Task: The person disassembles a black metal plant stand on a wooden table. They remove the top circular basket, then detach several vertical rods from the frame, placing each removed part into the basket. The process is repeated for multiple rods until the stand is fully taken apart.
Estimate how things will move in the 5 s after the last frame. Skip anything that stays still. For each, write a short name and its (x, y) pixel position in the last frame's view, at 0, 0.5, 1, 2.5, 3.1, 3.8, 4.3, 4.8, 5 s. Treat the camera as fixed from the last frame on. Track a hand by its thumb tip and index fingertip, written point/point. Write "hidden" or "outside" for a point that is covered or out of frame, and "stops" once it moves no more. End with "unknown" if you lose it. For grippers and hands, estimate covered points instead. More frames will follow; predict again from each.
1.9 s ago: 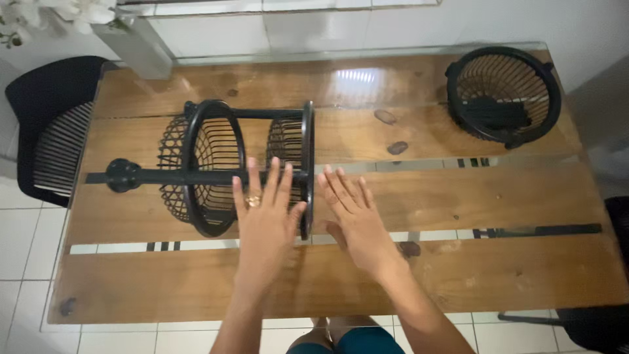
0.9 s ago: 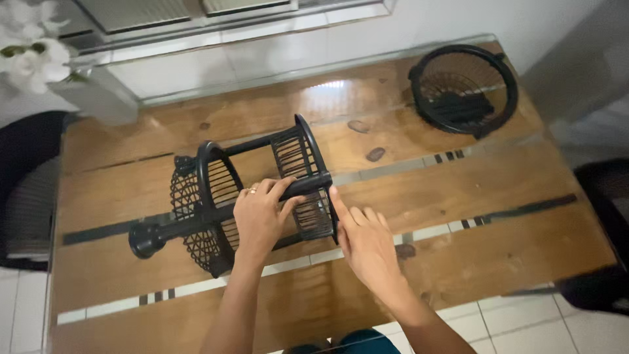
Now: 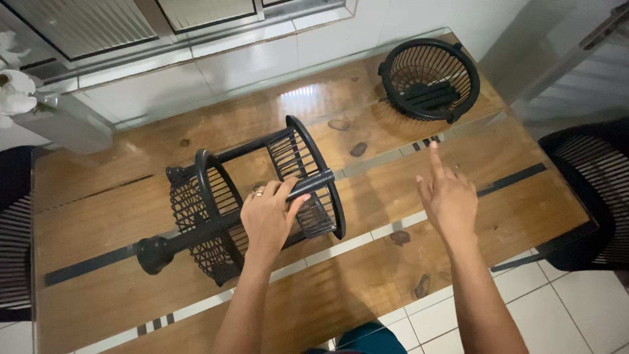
black plant stand base with basket and legs: (208, 221) (213, 221) (209, 210) (214, 198) (220, 195) (223, 198) (221, 192) (209, 191) (212, 194)
round black basket: (309, 177) (306, 175) (302, 163) (313, 162) (318, 162) (318, 159) (315, 155) (306, 154) (305, 161)
black rod: (292, 239) (296, 240) (295, 236) (293, 228) (298, 228) (296, 228) (279, 206) (262, 185) (257, 174)
left hand: (308, 196)/(294, 180) (312, 191)/(298, 175) (321, 177)/(293, 168) (320, 165)/(294, 162) (328, 165)/(303, 163) (329, 170)/(302, 168) (331, 184)/(307, 181) (329, 224)/(309, 217) (326, 238)/(307, 233)
right hand: (419, 180)/(436, 145) (332, 188)/(335, 180) (329, 171)/(330, 175) (333, 166)/(333, 171) (342, 170)/(340, 175) (344, 170)/(343, 178) (349, 179)/(344, 183) (359, 216)/(355, 185) (328, 185)/(339, 155)

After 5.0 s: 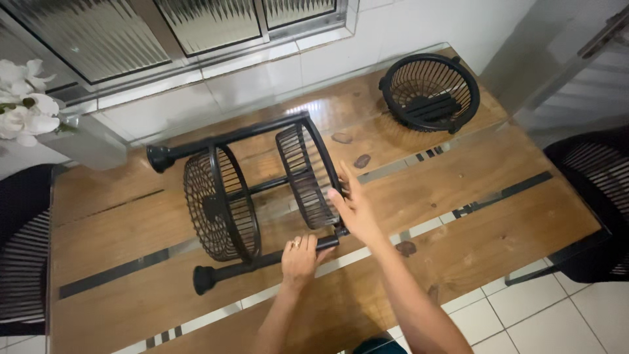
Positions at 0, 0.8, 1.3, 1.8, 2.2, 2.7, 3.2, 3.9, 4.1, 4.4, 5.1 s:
black plant stand base with basket and legs: (222, 204) (222, 224) (218, 229) (218, 229) (216, 227) (218, 229) (217, 227) (223, 232) (222, 229) (222, 229) (225, 216)
round black basket: (311, 172) (321, 196) (318, 202) (319, 202) (319, 204) (322, 203) (316, 201) (323, 195) (350, 184) (324, 189) (315, 174)
black rod: (265, 185) hidden hidden hidden hidden hidden hidden (254, 181) (271, 174) (258, 173) (261, 145)
left hand: (332, 248)/(314, 243) (308, 174)/(286, 169) (312, 181)/(289, 175) (313, 183)/(288, 176) (312, 183)/(288, 175) (313, 183)/(290, 175) (320, 180)/(298, 172) (322, 179)/(300, 176) (316, 186)/(296, 174) (324, 183)/(302, 181) (331, 203)/(311, 200)
right hand: (334, 195)/(344, 166) (347, 238)/(348, 208) (319, 210)/(327, 168) (320, 205)/(332, 165) (380, 180)/(404, 144) (331, 189)/(339, 173) (327, 181)/(334, 186) (340, 184)/(339, 185) (352, 172)/(351, 185) (350, 177)/(350, 174) (350, 199)/(346, 195)

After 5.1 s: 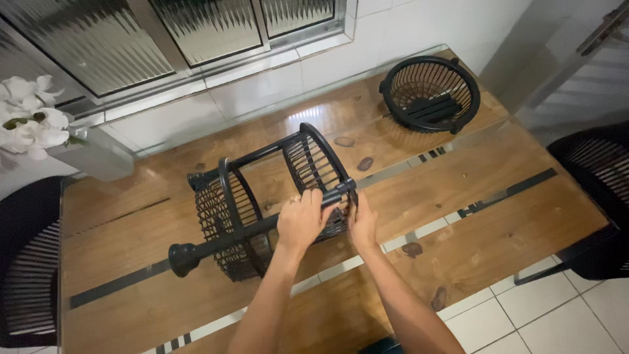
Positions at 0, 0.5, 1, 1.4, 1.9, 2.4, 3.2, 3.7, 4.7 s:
black plant stand base with basket and legs: (231, 221) (227, 211) (232, 224) (226, 238) (225, 238) (224, 238) (224, 238) (226, 235) (232, 238)
round black basket: (318, 177) (326, 179) (321, 189) (325, 200) stops
black rod: (264, 150) (270, 132) (273, 153) (279, 174) (287, 186) (286, 187) (286, 188) (288, 189) (295, 198)
left hand: (335, 205)/(316, 202) (341, 247)/(328, 232) (341, 265)/(323, 251) (302, 175)/(281, 161) (314, 185)/(289, 183) (317, 186)/(291, 185) (317, 187)/(292, 186) (318, 188)/(292, 188) (338, 191)/(310, 189)
right hand: (354, 201)/(350, 196) (354, 253)/(360, 218) (345, 223)/(345, 200) (348, 246)/(349, 224) (336, 219)/(343, 178) (326, 213)/(334, 172) (370, 188)/(388, 154) (336, 187)/(340, 192) (353, 196)/(351, 197)

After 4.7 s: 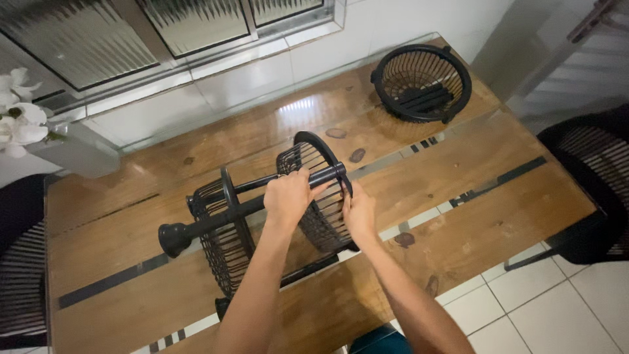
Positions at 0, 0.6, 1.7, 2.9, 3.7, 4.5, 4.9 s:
black plant stand base with basket and legs: (224, 232) (208, 237) (220, 251) (225, 261) stops
round black basket: (319, 195) (371, 166) (344, 168) (352, 179) (335, 125) (332, 120) (332, 120)
black rod: (287, 191) (258, 191) (126, 247) (171, 304) stops
left hand: (330, 184)/(303, 181) (301, 182)/(275, 178) (136, 235)/(144, 248) (325, 232)/(319, 229) (314, 168)/(310, 171) (344, 189)/(321, 190) (322, 300)/(296, 278)
right hand: (346, 188)/(344, 189) (401, 185)/(399, 174) (368, 194)/(380, 196) (379, 237)/(368, 225) (372, 136)/(385, 121) (380, 138)/(398, 121) (349, 206)/(362, 163)

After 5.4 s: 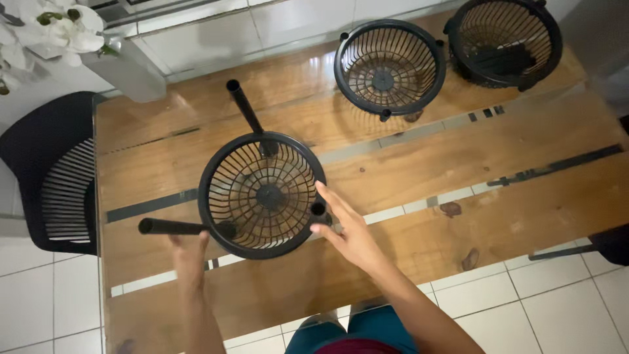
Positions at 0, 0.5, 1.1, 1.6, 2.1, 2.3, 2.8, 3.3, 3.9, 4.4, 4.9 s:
black plant stand base with basket and legs: (263, 196) (255, 205) (284, 194) (305, 190) (304, 192) (301, 188) (303, 183) (305, 183) (306, 183) (312, 184) (311, 172)
black rod: (173, 227) (180, 198) (304, 159) (374, 173) (372, 176) (374, 176) (382, 175) (382, 173) (384, 171) (390, 179) (381, 135)
left hand: (207, 231)/(168, 222) (198, 210)/(190, 200) (305, 173)/(303, 151) (367, 185)/(376, 153) (325, 209)/(294, 188) (324, 205)/(297, 188) (327, 203)/(302, 186) (329, 203)/(304, 188) (332, 201)/(306, 189) (341, 203)/(316, 186) (332, 162)/(310, 148)
right hand: (312, 228)/(319, 184) (343, 215)/(345, 200) (381, 228)/(388, 216) (398, 186)/(385, 154) (385, 183)/(377, 165) (390, 188)/(380, 162) (352, 231)/(338, 190) (399, 220)/(386, 193) (479, 196)/(490, 153) (379, 183)/(388, 172) (368, 144)/(368, 130)

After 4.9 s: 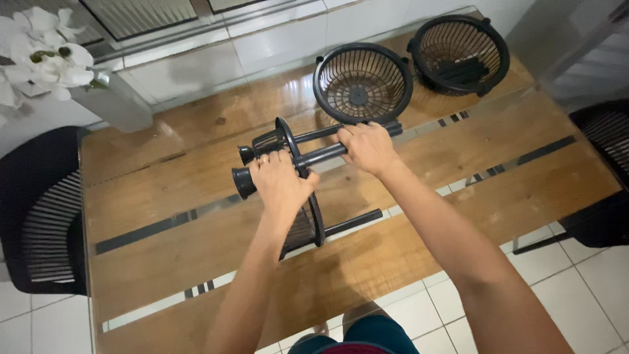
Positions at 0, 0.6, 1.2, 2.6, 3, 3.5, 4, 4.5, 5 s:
black plant stand base with basket and legs: (293, 185) (290, 180) (288, 183) (271, 189) (251, 204) (247, 216) (249, 224) stops
black rod: (354, 145) (350, 142) (347, 144) (364, 144) (358, 163) (363, 160) (374, 142) (375, 109) (364, 118)
left hand: (310, 172)/(289, 160) (304, 165)/(287, 152) (305, 170)/(287, 158) (275, 180)/(252, 177) (216, 205)/(202, 211) (197, 247)/(198, 245) (328, 203)/(319, 191) (363, 120)/(362, 106) (350, 119)/(352, 115)
right hand: (343, 153)/(341, 140) (339, 148)/(341, 139) (337, 150)/(345, 144) (360, 151)/(365, 144) (347, 173)/(359, 157) (355, 172)/(359, 157) (377, 151)/(363, 133) (384, 116)/(372, 106) (372, 115)/(360, 113)

